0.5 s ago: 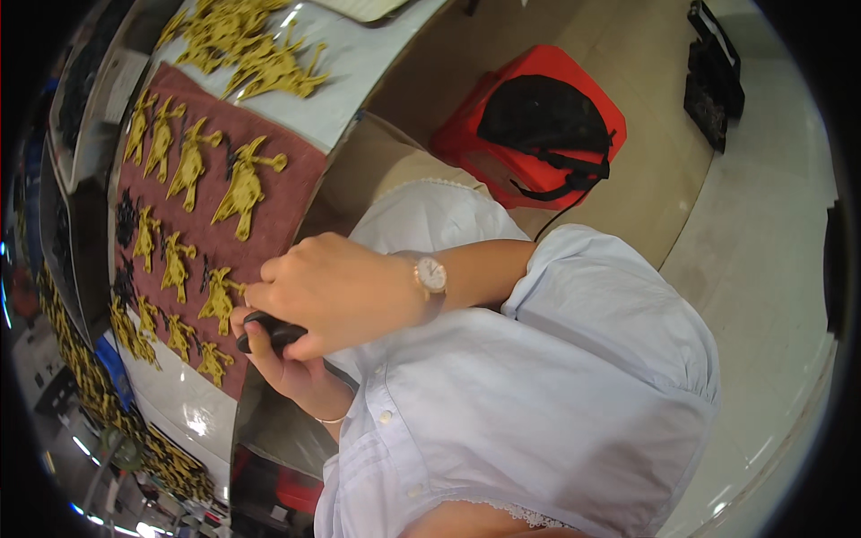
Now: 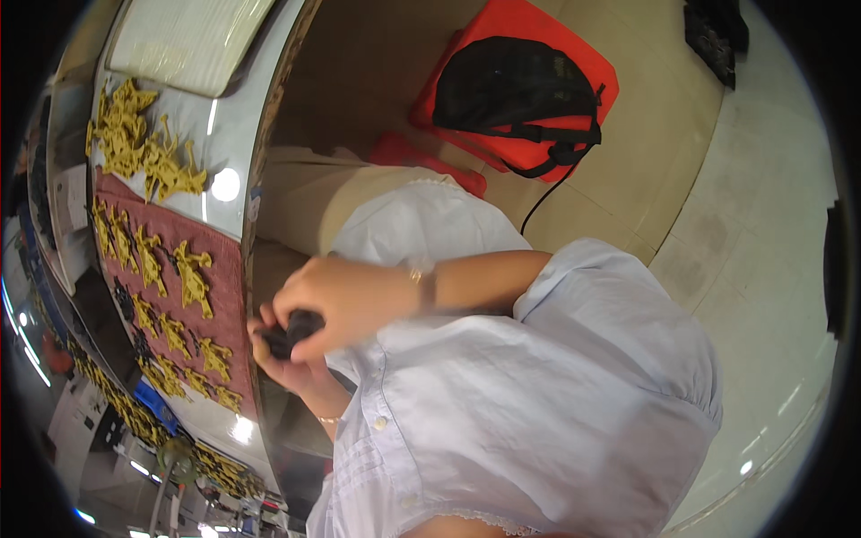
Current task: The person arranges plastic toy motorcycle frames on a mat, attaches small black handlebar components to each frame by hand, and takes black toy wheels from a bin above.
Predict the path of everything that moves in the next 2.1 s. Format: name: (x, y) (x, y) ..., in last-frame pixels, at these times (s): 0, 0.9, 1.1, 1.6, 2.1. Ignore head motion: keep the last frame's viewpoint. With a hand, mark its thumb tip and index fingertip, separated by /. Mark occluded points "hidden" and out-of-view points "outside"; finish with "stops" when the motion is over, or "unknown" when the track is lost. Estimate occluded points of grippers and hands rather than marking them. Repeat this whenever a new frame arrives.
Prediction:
black spoked toy wheel: hidden (299, 323) (287, 329) (204, 322) (214, 296)
black spoked toy wheel: hidden (353, 263) (364, 260) (317, 291) (224, 232)
bunch of black toy wheels: (276, 342) (305, 349) (296, 363) (218, 343) (214, 313)
bunch of black toy wheels: (305, 324) (344, 247) (351, 238) (308, 256) (226, 199)
left hand: (247, 340)/(260, 325) (294, 336)/(299, 334) (290, 343)/(295, 337) (208, 332)/(205, 329) (211, 305)/(209, 307)
right hand: (305, 362)/(295, 328) (351, 254)/(345, 246) (360, 250)/(356, 242) (315, 279)/(309, 266) (216, 224)/(226, 205)

